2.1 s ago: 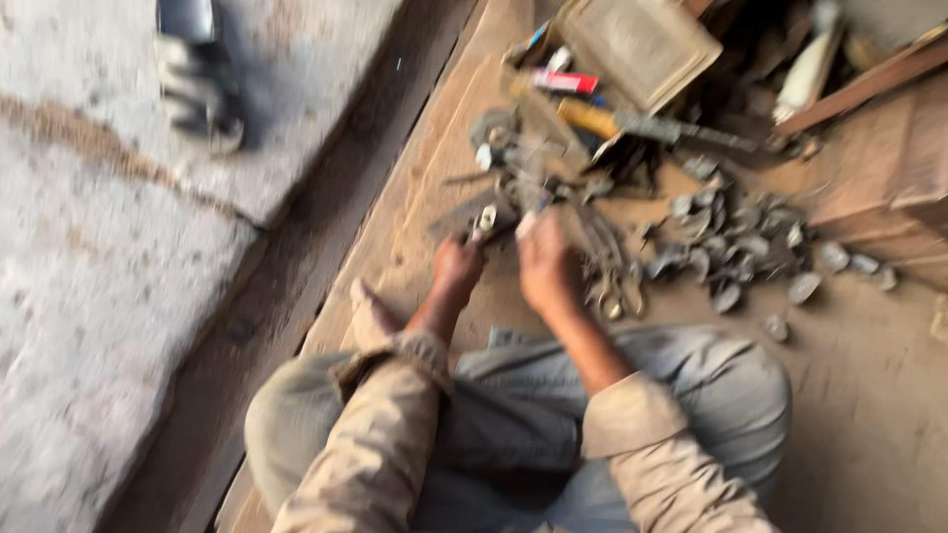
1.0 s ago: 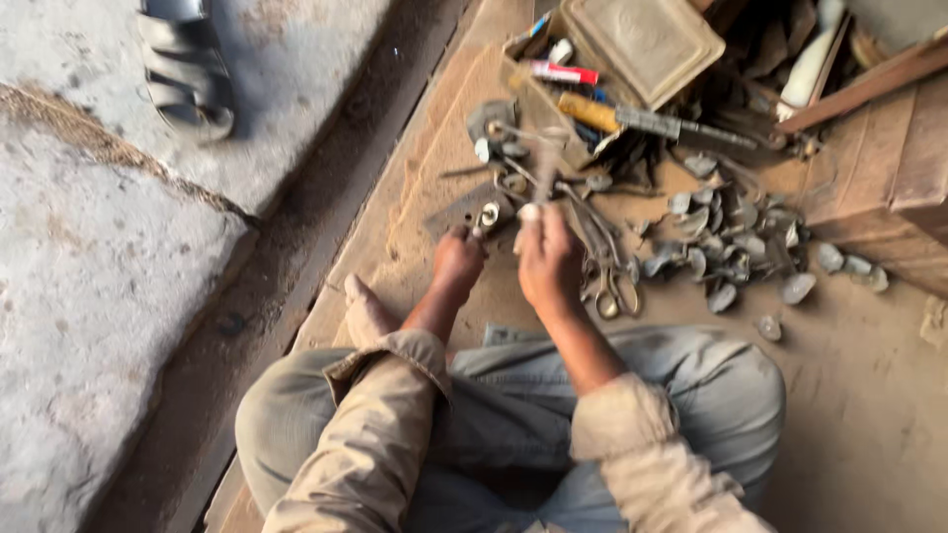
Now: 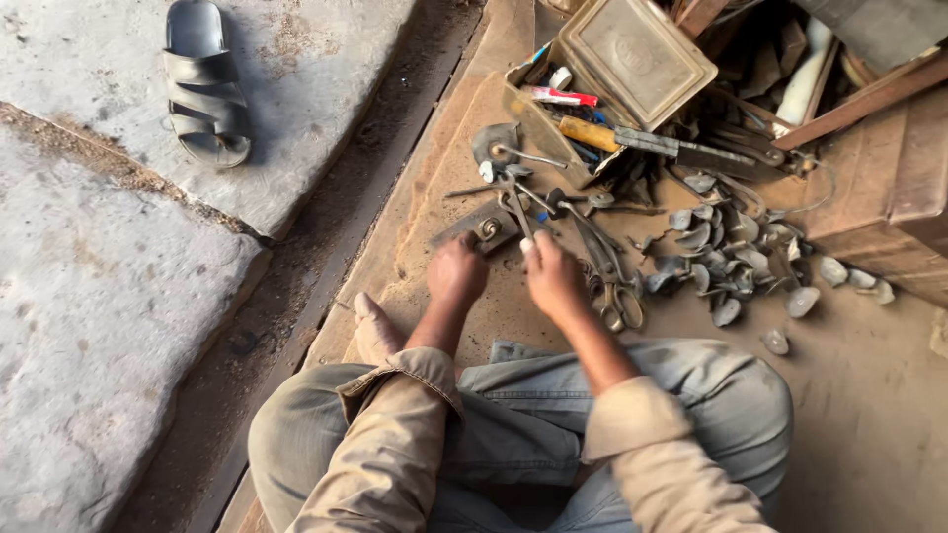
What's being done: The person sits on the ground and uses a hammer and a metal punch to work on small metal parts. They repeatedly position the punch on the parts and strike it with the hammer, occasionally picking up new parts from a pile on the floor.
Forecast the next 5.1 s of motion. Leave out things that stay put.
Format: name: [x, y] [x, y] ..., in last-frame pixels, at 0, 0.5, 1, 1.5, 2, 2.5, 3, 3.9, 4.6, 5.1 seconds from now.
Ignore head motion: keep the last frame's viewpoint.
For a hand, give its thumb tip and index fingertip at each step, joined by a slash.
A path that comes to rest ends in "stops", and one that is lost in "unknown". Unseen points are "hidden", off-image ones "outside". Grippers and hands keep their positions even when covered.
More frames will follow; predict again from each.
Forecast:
dark open-ended spanner: [520, 216] [536, 200] [533, 201] [533, 198] [536, 223] [541, 225] [536, 203] [525, 240] [527, 249] [528, 247]
bent valve stem with round washer: [484, 232] [483, 235] [482, 233] [484, 232] [488, 231] [486, 229] [488, 230] [500, 206] [511, 225] [497, 232]
left hand: [473, 247]/[474, 245] [467, 242]/[480, 234] [465, 245]/[477, 241] [463, 243]/[479, 236] [473, 238]/[481, 234] [470, 238]/[482, 237] [474, 242]/[480, 239] [492, 221]/[502, 232] [499, 231]/[504, 263] [494, 239]/[477, 263]
right hand: [522, 246]/[528, 250] [549, 238]/[554, 233] [552, 242]/[544, 233] [560, 229]/[561, 214] [566, 245]/[562, 238] [555, 254]/[551, 241] [562, 249]/[552, 231] [530, 246]/[526, 261] [526, 243]/[527, 266] [535, 250]/[541, 254]

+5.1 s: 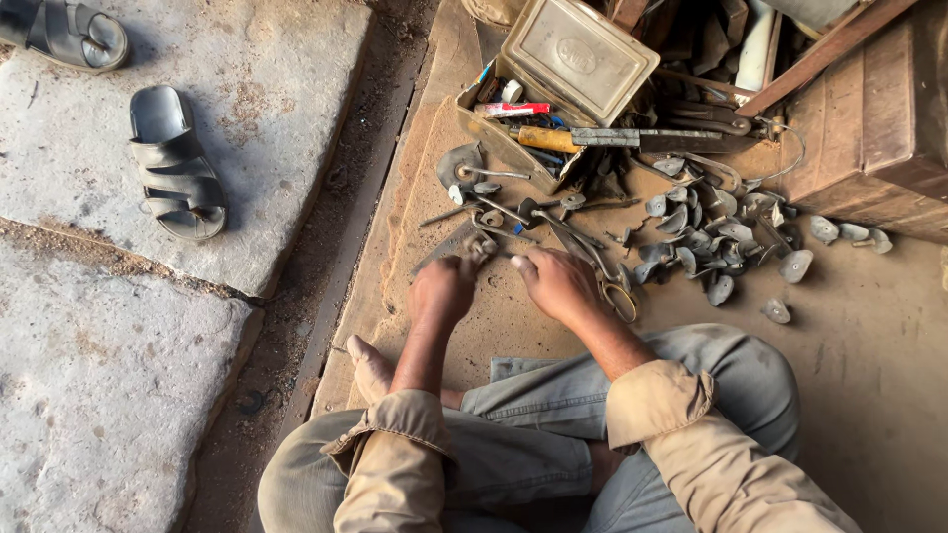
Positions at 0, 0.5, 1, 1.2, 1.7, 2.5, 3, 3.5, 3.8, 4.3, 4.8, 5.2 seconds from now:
dark open-ended spanner: [511, 258] [505, 260] [514, 256] [508, 263] [504, 259] [515, 247] [507, 253] [511, 259] [510, 251] [510, 296] [510, 257] [516, 310]
bent valve stem with round washer: [478, 249] [476, 236] [483, 264] [480, 271] [470, 241] [484, 251] [473, 241] [485, 245] [483, 262] [484, 241] [486, 265] [480, 248]
left hand: [476, 257]/[465, 282] [467, 240]/[482, 267] [483, 272]/[472, 302] [483, 281]/[469, 302] [472, 243]/[478, 274] [483, 259]/[487, 289] [469, 246]/[481, 276] [482, 249]/[488, 283] [477, 272]/[465, 296] [478, 249]/[488, 275] [488, 270]/[472, 295] [477, 255]/[479, 269]
right hand: [517, 259]/[526, 262] [506, 260]/[499, 276] [527, 264]/[523, 254] [518, 263]/[517, 255] [508, 266]/[510, 276] [521, 251]/[520, 242] [508, 259]/[504, 266] [511, 265]/[507, 266] [524, 256]/[520, 250] [499, 267]/[494, 272] [527, 257]/[519, 254] [501, 267]/[503, 266]

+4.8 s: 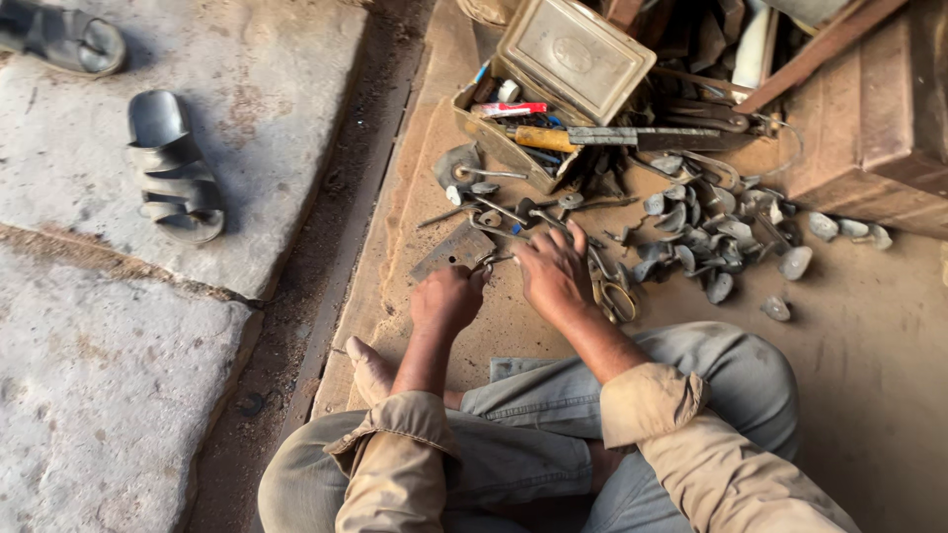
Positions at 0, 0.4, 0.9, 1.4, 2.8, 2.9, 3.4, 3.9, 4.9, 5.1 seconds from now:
dark open-ended spanner: [508, 256] [512, 308] stops
bent valve stem with round washer: [484, 265] [479, 248] [507, 251] [505, 254] [452, 252] [459, 252] [494, 226] [499, 240] [488, 253] [483, 260]
left hand: [487, 270]/[471, 295] [475, 255]/[478, 269] [508, 263]/[498, 278] [508, 262]/[499, 279] [422, 224]/[438, 235] [424, 223]/[443, 234] [387, 221]/[394, 220] [384, 214]/[392, 213] [405, 213]/[410, 216] [400, 212]/[411, 218]
right hand: [526, 256]/[518, 253] [500, 267]/[502, 266] [519, 241]/[509, 248] [521, 240]/[512, 246] [538, 270]/[546, 249] [516, 263]/[520, 260] [507, 259]/[510, 260] [525, 271]/[529, 271] [518, 280]/[530, 283] [520, 294]/[525, 289]

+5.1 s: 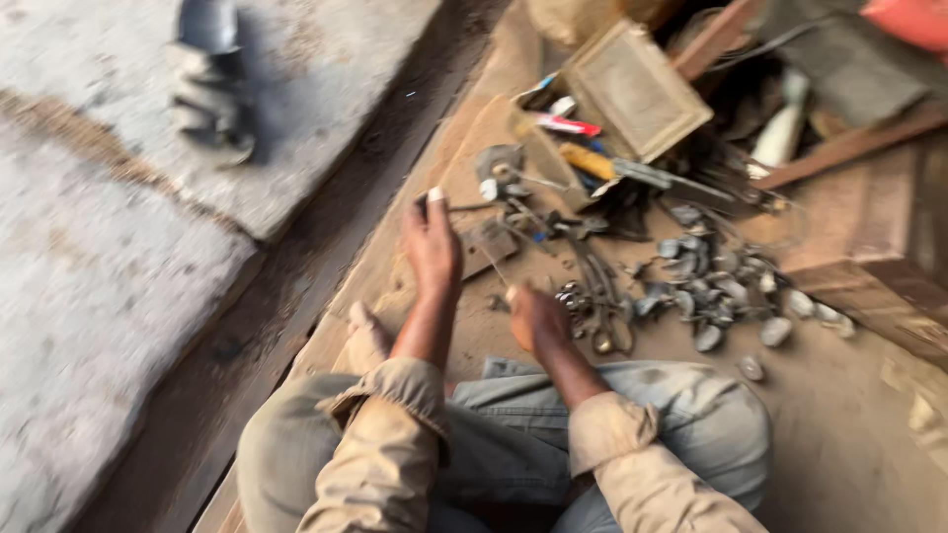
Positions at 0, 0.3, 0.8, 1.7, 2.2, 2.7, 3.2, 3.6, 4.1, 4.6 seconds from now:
bent valve stem with round washer: [492, 261] [503, 256] [501, 250] [515, 256] [488, 236] [512, 226] [533, 225] stops
bent brass valve tube: hidden hidden hidden hidden [553, 288] [558, 299] [565, 312] stops
short valve with dark rubber base: hidden hidden hidden hidden hidden hidden hidden [697, 306] [605, 271] [489, 300]
left hand: [432, 192]/[436, 200] [433, 192]/[435, 198] [451, 195]/[456, 204] [512, 250]/[510, 256] [478, 218]/[476, 229] [483, 229]/[486, 226] [467, 239]/[463, 233] [447, 259]/[440, 255] [442, 297]/[435, 289] [488, 308]/[490, 305]
right hand: [516, 303]/[521, 299] [523, 292]/[529, 286] [516, 279]/[510, 292] [524, 267]/[504, 271] [553, 301]/[564, 288] [517, 259]/[518, 258] [729, 274]/[724, 267] [699, 304]/[695, 295] [617, 279]/[611, 279] [500, 294]/[494, 297]

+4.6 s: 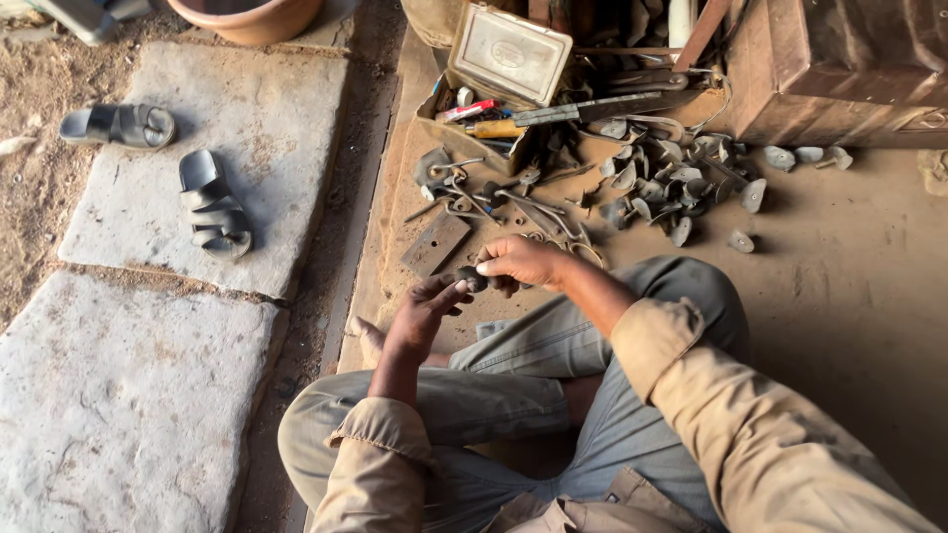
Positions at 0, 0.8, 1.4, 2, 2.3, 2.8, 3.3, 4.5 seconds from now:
bent brass valve tube: [530, 260] [530, 260] [528, 263] [517, 244] [529, 261] stops
short valve with dark rubber base: [470, 278] [481, 281] [467, 272] [438, 239] [423, 241] [432, 245] stops
long knife with grey wrapped handle: [578, 111] [578, 111] [578, 111] [578, 111] [578, 111] [607, 120] [593, 125] [593, 125]
tool with yellow wooden handle: [496, 129] [496, 129] [496, 129] [496, 129] [496, 129] [496, 129] [496, 129] [495, 150]
left hand: [463, 284]/[471, 282] [473, 279]/[473, 284] [456, 270]/[467, 274] [441, 237]/[448, 243] [426, 235]/[415, 233] [429, 246]/[415, 242] [428, 245]/[416, 243] [431, 252]/[420, 249]
right hand: [479, 269]/[479, 275] [482, 274]/[488, 280] [522, 213]/[515, 224] [510, 236]/[513, 242] [535, 195]/[538, 188] [586, 159]/[579, 146] [549, 145]/[547, 133] [506, 146]/[521, 149]

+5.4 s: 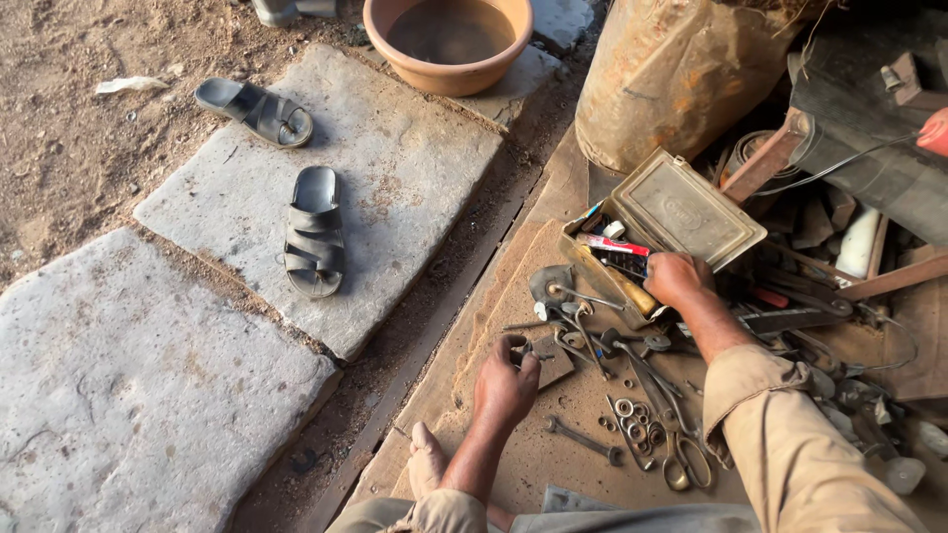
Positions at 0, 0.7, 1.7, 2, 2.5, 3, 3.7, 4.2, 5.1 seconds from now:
short valve with dark rubber base: [526, 352] [535, 316] [557, 319] [558, 325] [558, 323] [583, 341] [590, 408] [578, 355] [553, 386]
shiny silver spanner: hidden [640, 353] [576, 361] [574, 364] [580, 366] [613, 365] [617, 398] [629, 336] [594, 388]
left hand: [531, 358]/[520, 346] [547, 313]/[550, 311] [552, 322]/[568, 301] [547, 319]/[572, 315] [548, 318]/[557, 334] [575, 333]/[576, 355] [593, 397]/[572, 405] [586, 365]/[579, 374] [552, 379]/[540, 390]
right hand: [646, 280]/[650, 273] [643, 385]/[631, 380] [588, 373]/[567, 389] [588, 376]/[569, 395] [590, 382]/[574, 399] [623, 383]/[614, 395] [619, 408]/[618, 396] [637, 346]/[634, 347] [605, 373]/[610, 367]

